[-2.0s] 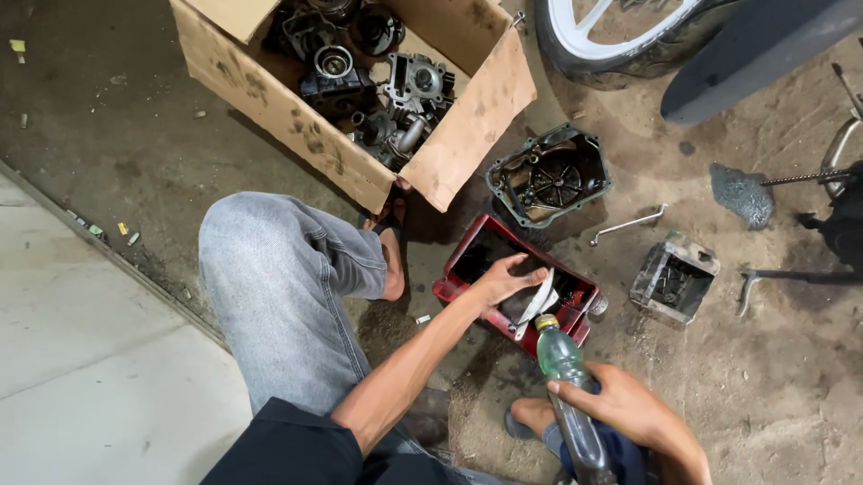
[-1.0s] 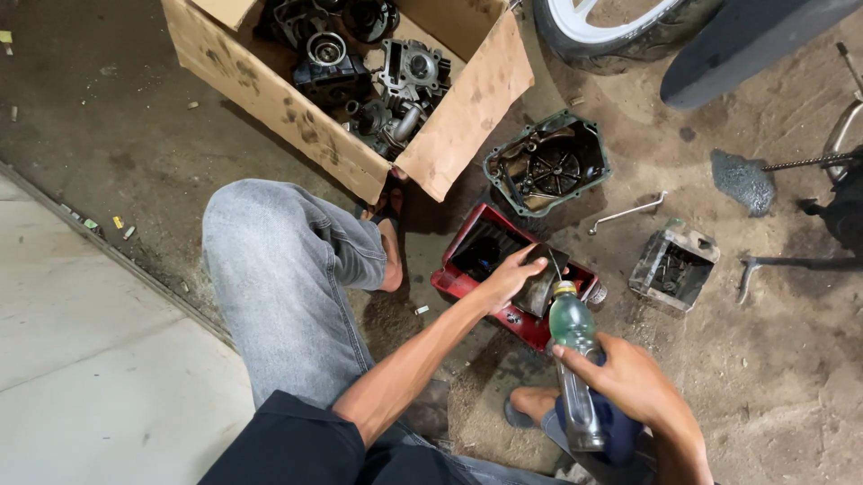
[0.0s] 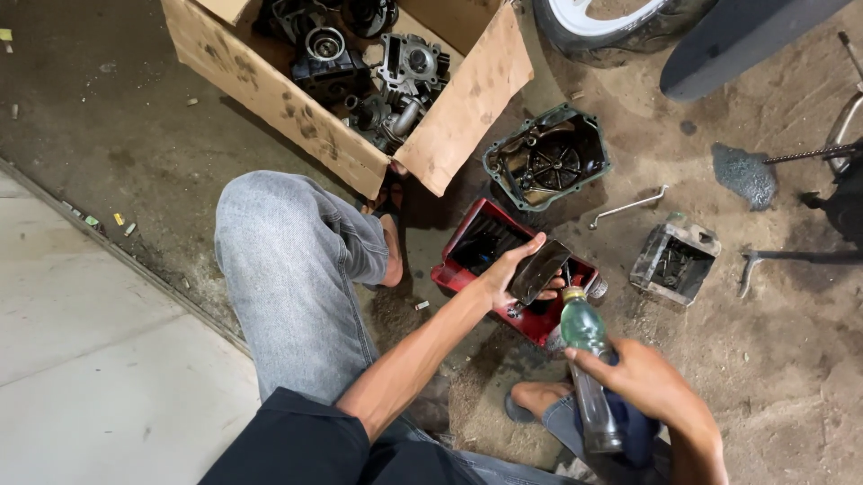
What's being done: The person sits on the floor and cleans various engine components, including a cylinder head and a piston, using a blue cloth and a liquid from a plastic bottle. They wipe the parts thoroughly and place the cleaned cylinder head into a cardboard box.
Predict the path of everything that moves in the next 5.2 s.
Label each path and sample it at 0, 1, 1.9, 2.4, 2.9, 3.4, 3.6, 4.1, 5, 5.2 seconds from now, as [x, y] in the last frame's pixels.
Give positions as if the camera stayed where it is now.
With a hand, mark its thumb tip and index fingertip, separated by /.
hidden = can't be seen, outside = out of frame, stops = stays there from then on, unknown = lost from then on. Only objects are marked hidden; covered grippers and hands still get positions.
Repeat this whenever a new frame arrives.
round metal engine part: [538, 271] [549, 256] [569, 250] [589, 267] [610, 272] [613, 249] [607, 268] [605, 255] [626, 264] [629, 283]
plastic bottle with yellow cap: [589, 369] [606, 350] [653, 364] [653, 364] [653, 364] [653, 364] [653, 364] [653, 364] hidden hidden
dark blue cloth: [630, 419] [622, 399] [572, 362] [640, 324] [650, 314] [618, 311] [654, 304] [590, 320] [611, 341] [639, 331]
left hand: [539, 235]/[561, 263] [554, 257]/[555, 243] [577, 255]/[577, 231] [604, 266]/[602, 237] [615, 294]/[628, 255] [605, 266]/[622, 222] [610, 275]/[612, 227] [604, 256]/[610, 227] [632, 261]/[632, 232] [639, 286]/[650, 261]
right hand: [574, 357]/[594, 375] [597, 355]/[616, 338] [588, 338]/[594, 343] [662, 332]/[696, 320] [652, 314]/[677, 277] [627, 324]/[643, 299] [635, 321]/[667, 284] [582, 342]/[594, 305] [637, 322]/[661, 303] [675, 309]/[676, 296]

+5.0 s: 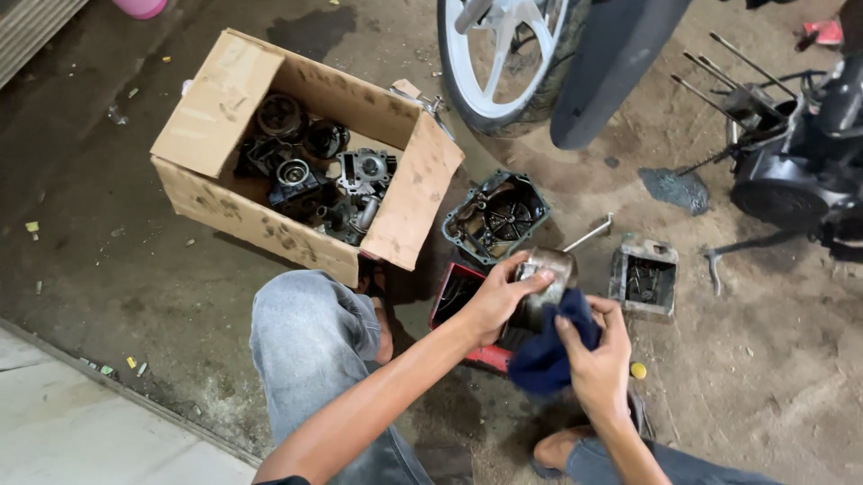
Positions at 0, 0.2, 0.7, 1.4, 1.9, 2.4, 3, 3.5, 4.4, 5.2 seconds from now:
round metal engine part: [543, 283] [548, 296] [553, 299] [554, 294] [537, 290] [543, 292] [543, 301] [538, 305] [527, 306] [530, 297]
dark blue cloth: [553, 349] [572, 334] [571, 339] [572, 342] [566, 336] [584, 318] [579, 329] [550, 346] [554, 331] [550, 349]
left hand: [542, 278]/[543, 258] [552, 296]/[561, 276] [559, 294]/[565, 270] [552, 282]/[563, 269] [529, 261]/[544, 260] [544, 274]/[545, 260] [541, 275]/[551, 267] [532, 275]/[540, 272] [529, 277]/[539, 273] [513, 265]/[549, 249]
right hand: [565, 326]/[580, 306] [588, 306]/[591, 297] [601, 296]/[585, 295] [584, 318]/[573, 308] [568, 325]/[563, 316] [583, 296]/[578, 303] [584, 299]/[573, 303] [558, 344]/[558, 312] [574, 342]/[557, 290] [557, 323]/[561, 313]

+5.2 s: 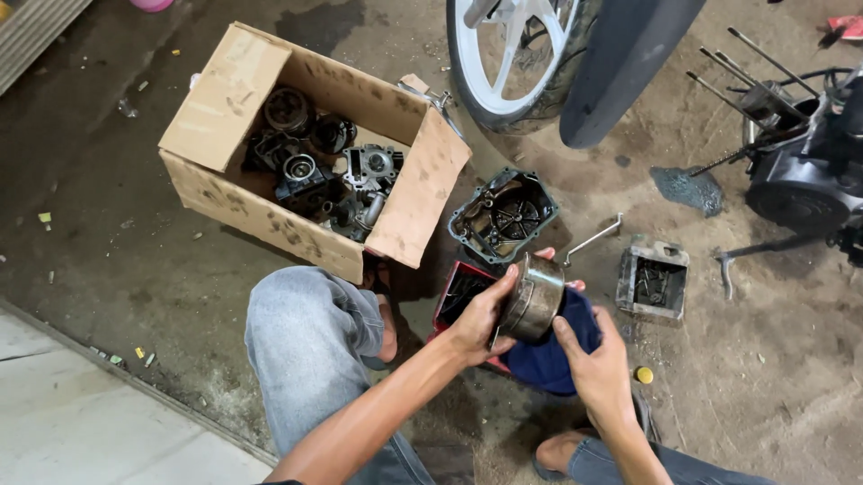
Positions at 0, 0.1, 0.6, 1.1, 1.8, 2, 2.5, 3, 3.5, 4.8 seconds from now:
round metal engine part: [533, 299] [527, 299] [527, 316] [522, 325] [519, 338] [522, 339] [523, 334] [541, 328] [539, 338] [539, 318]
dark blue cloth: [554, 352] [552, 350] [547, 338] [551, 331] [554, 343] [553, 336] [553, 334] [592, 344] [572, 327] [542, 355]
left hand: [516, 267]/[554, 250] [509, 260]/[550, 248] [515, 281]/[558, 286] [517, 288]/[539, 324] [528, 300]/[539, 337] [530, 299]/[543, 342] [528, 297]/[546, 329] [533, 287]/[569, 317] [543, 292]/[580, 312] [545, 284]/[571, 291]
right hand: [561, 325]/[565, 315] [581, 320]/[577, 306] [552, 341]/[551, 316] [556, 330]/[551, 303] [557, 342]/[550, 307] [559, 338]/[557, 302] [546, 346]/[547, 308] [594, 328]/[597, 299] [560, 345]/[557, 315] [529, 369]/[513, 341]

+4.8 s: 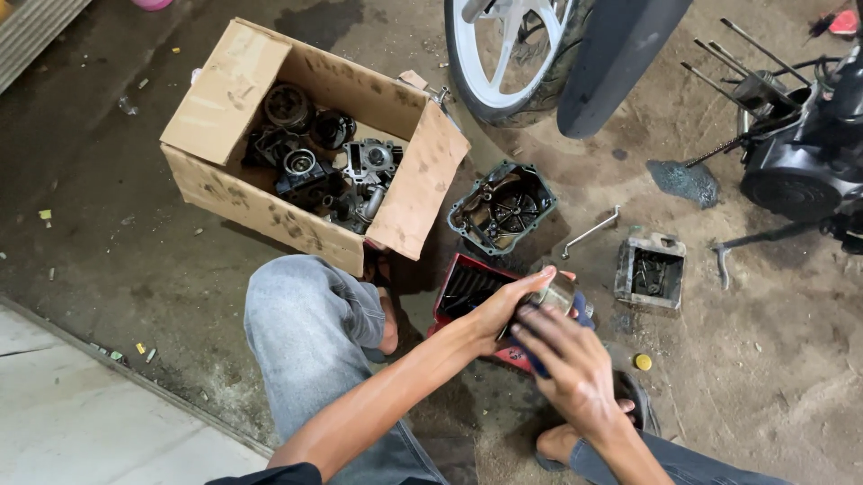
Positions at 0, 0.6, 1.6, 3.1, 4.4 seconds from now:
dark blue cloth: [546, 344] [544, 344] [535, 357] [534, 362] [548, 365]
left hand: [549, 273]/[575, 281] [547, 263]/[574, 281] [539, 256]/[564, 279] [536, 260]/[562, 281] [548, 283]/[565, 288]
right hand: [532, 358]/[518, 330] [533, 351]/[525, 323] [530, 357]/[522, 334] [533, 360]/[525, 338] [543, 353]/[538, 332]

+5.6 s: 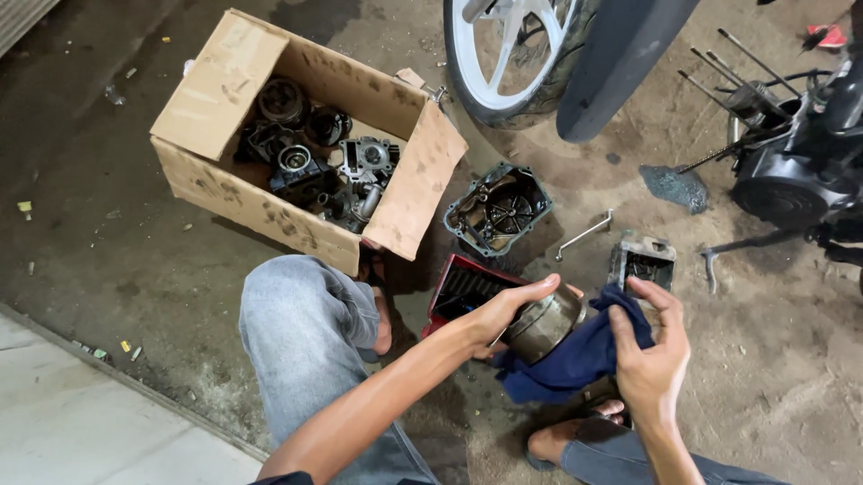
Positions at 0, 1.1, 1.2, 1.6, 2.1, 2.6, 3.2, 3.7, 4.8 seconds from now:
round metal engine part: [543, 323] [542, 316] [532, 325] [533, 319] [541, 315] [530, 304] [535, 309] [532, 310] [534, 323]
dark blue cloth: [577, 356] [529, 353] [555, 341] [571, 365] [547, 343] [536, 348] [537, 371] [553, 356] [552, 360]
left hand: [552, 278]/[581, 300] [536, 276]/[548, 317] [532, 275]/[564, 308] [532, 276]/[564, 290] [539, 285]/[568, 298] [517, 268]/[556, 277] [518, 275]/[548, 279] [514, 271]/[549, 274] [522, 276]/[558, 285]
right hand: [604, 320]/[622, 292] [538, 354]/[527, 328] [545, 346]/[540, 316] [572, 349]/[565, 320] [553, 359]/[535, 325] [514, 367]/[526, 332] [523, 359]/[525, 341] [539, 348]/[539, 332] [547, 332]/[550, 315]

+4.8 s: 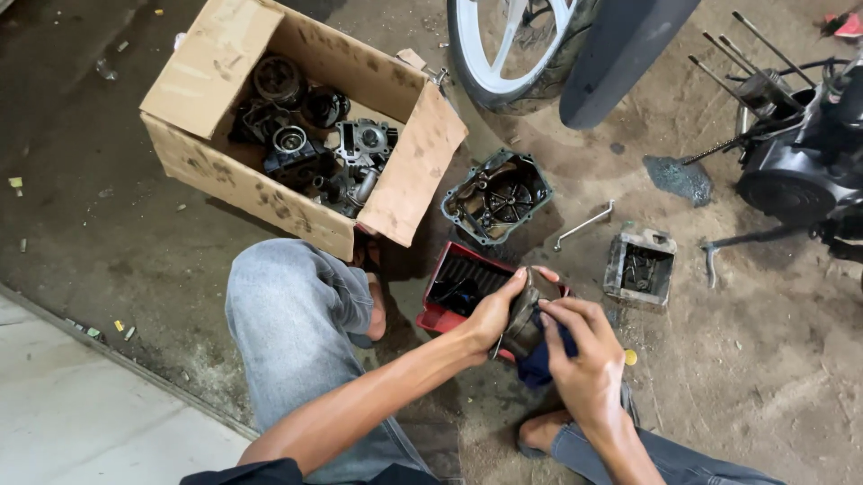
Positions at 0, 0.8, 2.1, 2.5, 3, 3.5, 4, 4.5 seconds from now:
round metal engine part: [529, 314] [529, 317] [515, 303] [521, 307] [517, 292] [512, 282] [515, 282] [520, 282]
dark blue cloth: [546, 353] [558, 343] [524, 361] [559, 330] [531, 349] [516, 365] [518, 350] [508, 379]
left hand: [518, 266]/[554, 276] [537, 271]/[559, 276] [511, 258]/[549, 259] [513, 260]/[550, 265] [507, 247]/[542, 248] [498, 239]/[531, 238] [495, 240]/[524, 235] [507, 247]/[522, 229]
right hand: [541, 324]/[545, 307] [553, 297]/[558, 292] [544, 324]/[555, 320] [561, 302]/[563, 302] [550, 315]/[555, 314] [514, 348]/[525, 340] [511, 333]/[521, 321] [515, 339]/[520, 324]

